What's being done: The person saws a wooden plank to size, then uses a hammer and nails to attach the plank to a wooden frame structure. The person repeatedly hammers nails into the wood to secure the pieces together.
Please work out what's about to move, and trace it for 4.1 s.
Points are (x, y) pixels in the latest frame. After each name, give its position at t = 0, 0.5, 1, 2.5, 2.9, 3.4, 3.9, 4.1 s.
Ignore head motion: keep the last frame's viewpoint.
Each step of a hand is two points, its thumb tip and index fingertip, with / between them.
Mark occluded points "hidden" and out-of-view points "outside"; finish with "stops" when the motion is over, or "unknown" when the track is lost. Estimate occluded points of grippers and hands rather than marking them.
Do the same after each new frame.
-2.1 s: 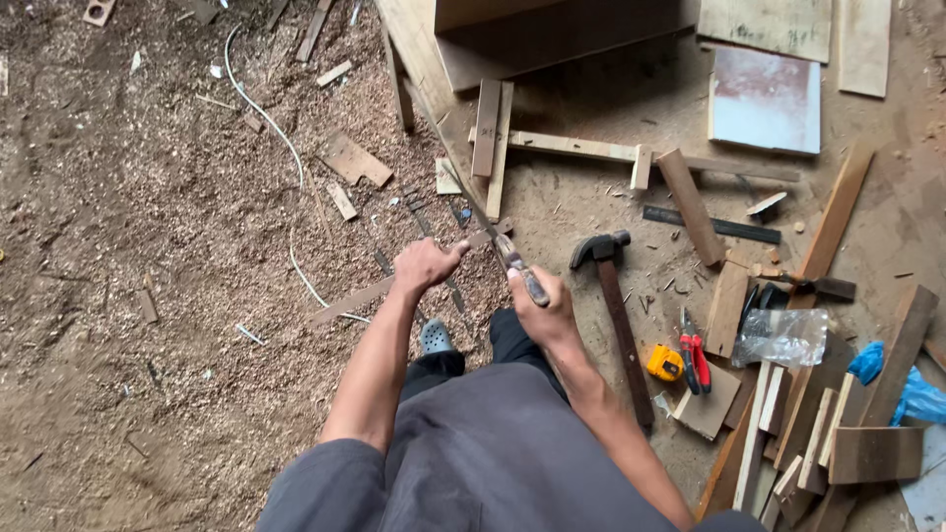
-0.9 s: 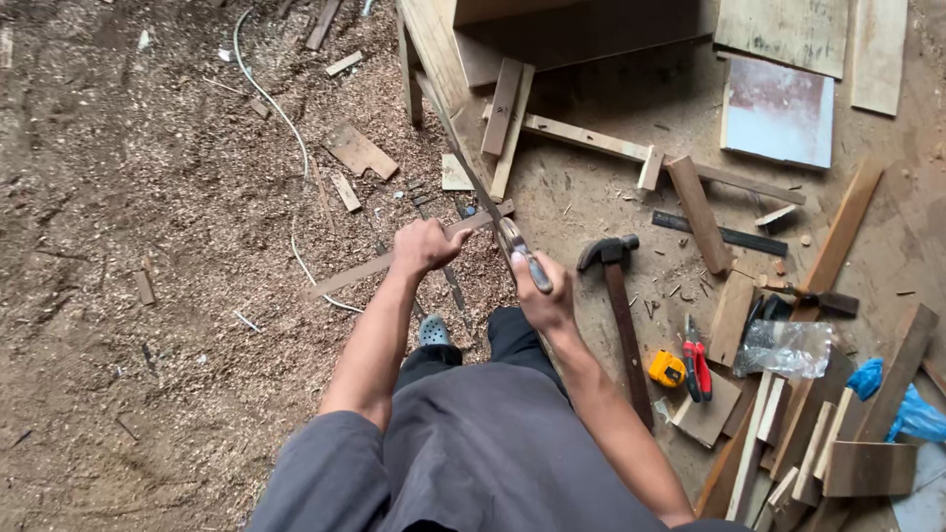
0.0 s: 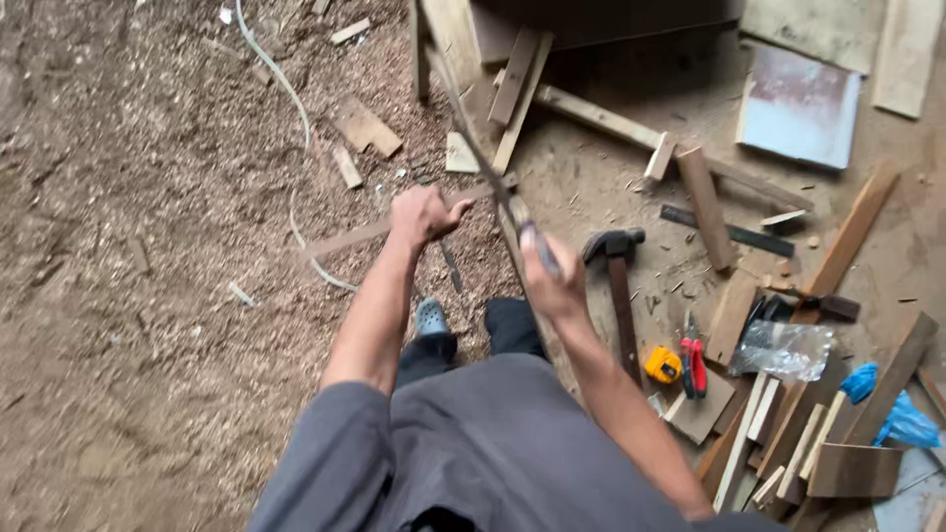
hand saw: (500, 192) (504, 217) (487, 191) (498, 195) (487, 200) (497, 208) (504, 216) (504, 219)
thin brown wooden strip: (402, 222) (401, 226) (392, 224) (401, 216) (393, 231) (405, 242) stops
left hand: (472, 204)/(437, 212) (467, 204)/(433, 210) (466, 206)/(432, 219) (463, 204)/(435, 211) (464, 219)/(426, 230) (474, 227)/(441, 241) (473, 222)/(434, 241) (471, 225)/(433, 242)
right hand: (530, 248)/(530, 267) (531, 249)/(529, 267) (522, 250)/(527, 268) (518, 242)/(519, 259) (508, 231)/(510, 250) (514, 249)/(517, 267) (528, 259)/(530, 281) (529, 260)/(531, 285)

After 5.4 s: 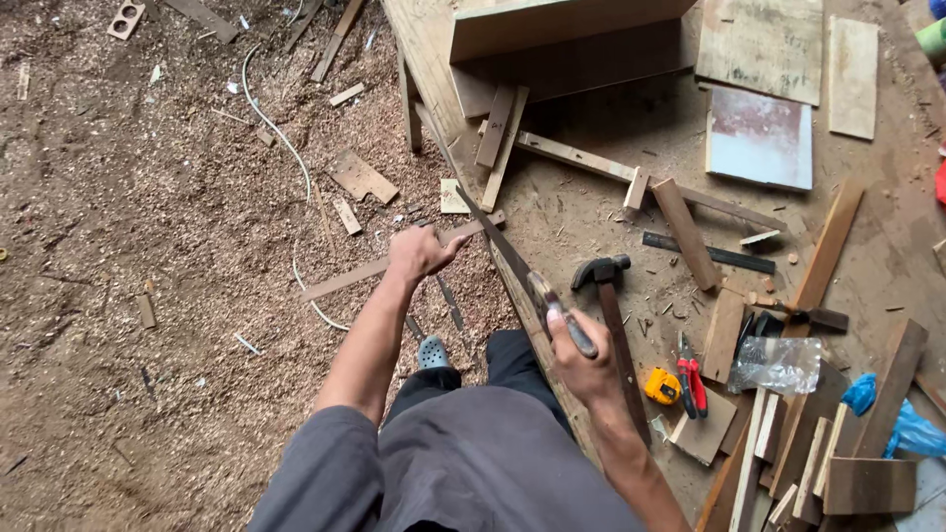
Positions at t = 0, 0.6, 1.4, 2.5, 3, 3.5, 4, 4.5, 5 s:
hand saw: (519, 266) (513, 261) (498, 248) (508, 267) (501, 267) (507, 264) (512, 252) (512, 248) (505, 251)
left hand: (460, 235)/(425, 257) (457, 233)/(419, 254) (459, 242)/(426, 269) (464, 233)/(432, 261) (467, 235)/(439, 267) (465, 234)/(433, 264) (469, 237)/(431, 261) (467, 236)/(433, 261) (466, 228)/(454, 252)
right hand: (553, 313)/(556, 340) (532, 304)/(533, 317) (528, 287)/(531, 307) (530, 309)/(533, 327) (516, 313)/(524, 327) (529, 305)/(534, 324) (542, 287)/(544, 306) (550, 281)/(552, 301) (535, 295)/(539, 319)

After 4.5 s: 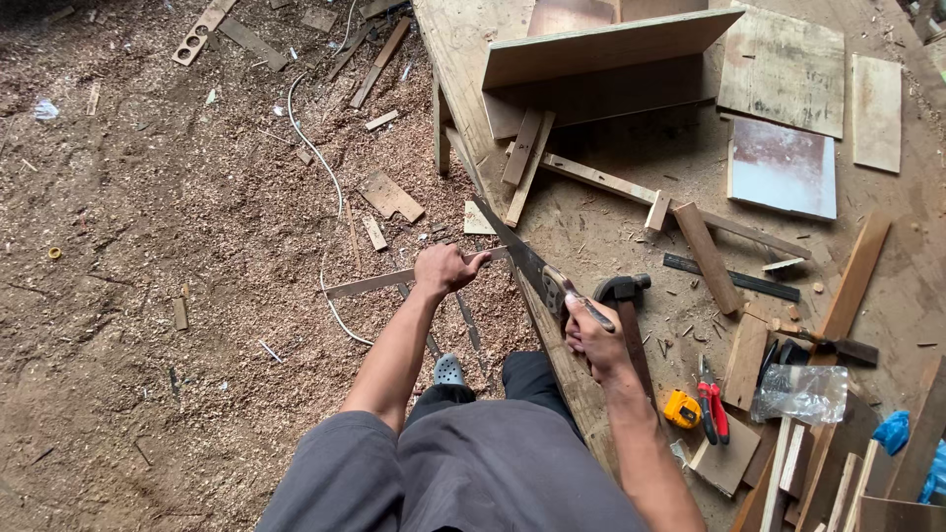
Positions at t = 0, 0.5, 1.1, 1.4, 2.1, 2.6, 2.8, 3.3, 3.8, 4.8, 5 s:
hand saw: (535, 266) (528, 269) (538, 280) (534, 280) (539, 291) (536, 294) (525, 277) (510, 241) (503, 230) (510, 249) (512, 319)
thin brown wooden strip: (418, 273) (431, 283) (422, 283) (424, 280) (425, 278) (423, 276) (424, 275) (421, 275) (420, 275) (420, 269) (395, 313)
left hand: (489, 255)/(454, 278) (487, 249)/(475, 272) (477, 264)/(457, 278) (475, 256)/(445, 282) (478, 251)/(447, 275) (478, 249)/(448, 274) (479, 250)/(448, 275) (480, 252)/(450, 269) (482, 250)/(453, 266) (465, 260)/(445, 273) (437, 246)/(411, 252)
right hand: (570, 299)/(572, 319) (556, 312)/(559, 336) (566, 313)/(568, 337) (561, 321)/(566, 344) (568, 332)/(572, 352) (564, 338)/(572, 362) (549, 316)/(554, 340) (526, 273)/(526, 290) (523, 272)/(528, 288) (521, 272)/(522, 295) (517, 247)/(514, 257)

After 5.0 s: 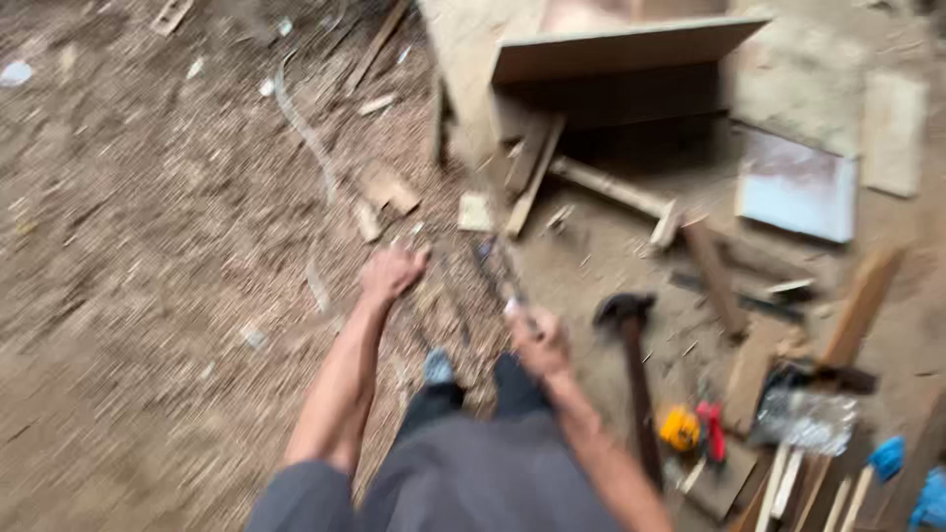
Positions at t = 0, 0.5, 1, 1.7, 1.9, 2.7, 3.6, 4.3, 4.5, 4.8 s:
hand saw: (503, 284) (473, 179) (481, 213) (609, 253) (662, 268) (715, 266) stops
thin brown wooden strip: (387, 278) (346, 255) (381, 250) (515, 252) (551, 254) (610, 228) (548, 193) stops
left hand: (426, 206)/(399, 213) (375, 205)/(362, 241) (407, 205)/(398, 240) (553, 221)/(542, 238) (592, 221)/(576, 241) (654, 234)/(617, 248) (622, 231)/(592, 233) (619, 232)/(574, 226) (619, 236)/(574, 227) (609, 237)/(577, 225)
right hand: (505, 207)/(503, 217) (505, 246)/(502, 259) (515, 287)/(515, 299) (551, 370)/(581, 337) (601, 364)/(612, 348) (653, 321)/(661, 326) (641, 245)/(610, 245) (636, 245)/(614, 244) stops

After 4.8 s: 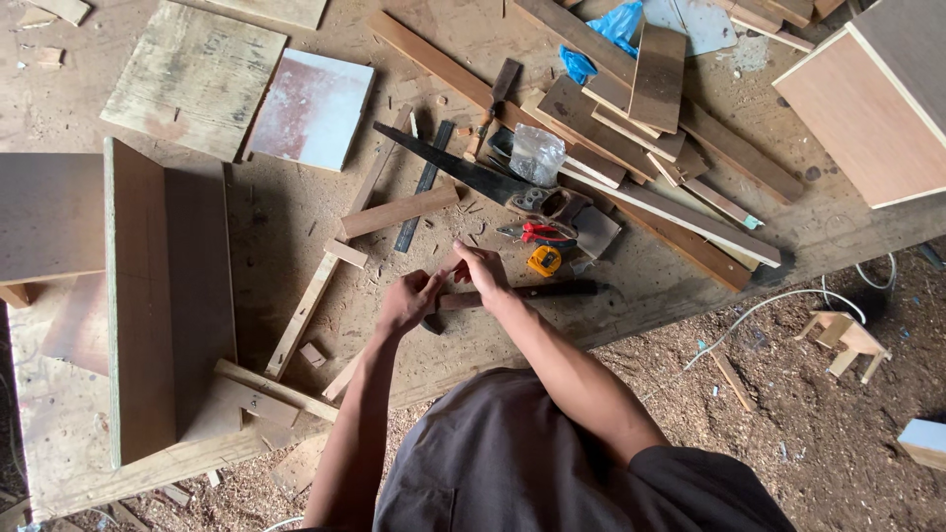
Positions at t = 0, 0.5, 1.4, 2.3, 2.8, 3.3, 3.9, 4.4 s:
thin brown wooden strip: (396, 321) (404, 312) (412, 336) (428, 318) (439, 312) (423, 316) (417, 333) (390, 316)
T-shaped wooden frame: (313, 291) (309, 298) (317, 360) (348, 320) (351, 339) stops
left hand: (443, 274)/(431, 292) (330, 289)/(315, 278) (332, 355)/(316, 339) (361, 308)/(347, 289) (312, 370)/(312, 370) (372, 424)/(375, 410) (373, 450)/(381, 441) (370, 434)/(385, 416)
right hand: (456, 244)/(454, 264) (464, 249)/(462, 265) (455, 251)/(457, 268) (478, 247)/(473, 260) (491, 234)/(491, 246) (472, 231)/(472, 246) (453, 249)/(455, 257) (447, 251)/(450, 258)

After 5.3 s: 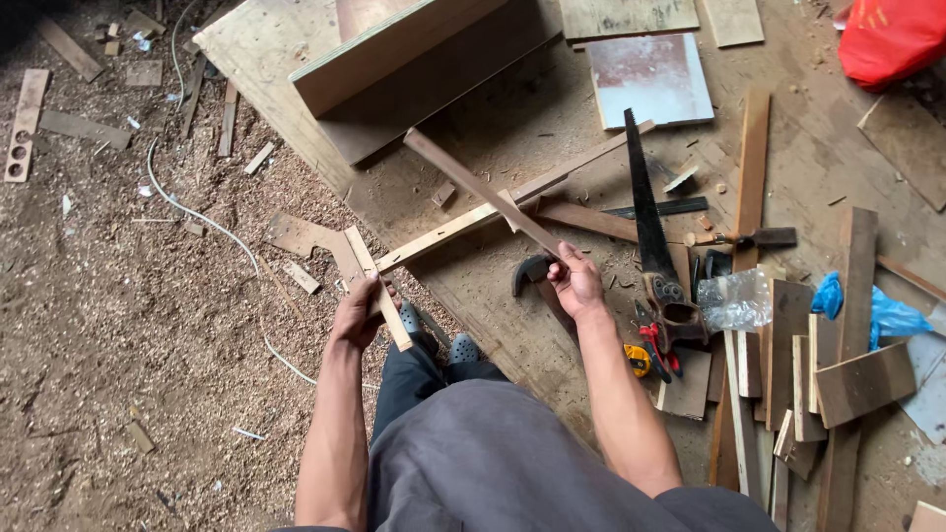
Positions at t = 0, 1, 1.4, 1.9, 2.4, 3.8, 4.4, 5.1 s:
thin brown wooden strip: (486, 195) (571, 176) (563, 172) (559, 161) (564, 182) (472, 240) (461, 229) (456, 227)
T-shaped wooden frame: (466, 223) (437, 184) (463, 223) (432, 207) (452, 199) (460, 198) (452, 185) (449, 186)
left hand: (373, 275)/(384, 279) (349, 279)/(358, 279) (352, 280)/(366, 288) (344, 285)/(366, 284) (363, 265)/(389, 272) (403, 292)/(410, 296) (414, 306)/(419, 299) (412, 302)/(415, 298)
right hand: (566, 245)/(560, 243) (565, 250)/(569, 245) (527, 226)/(529, 217) (551, 223)/(587, 205) (551, 226)/(538, 221) (443, 298)/(442, 299) (429, 288)/(432, 294) (451, 250)/(448, 257)

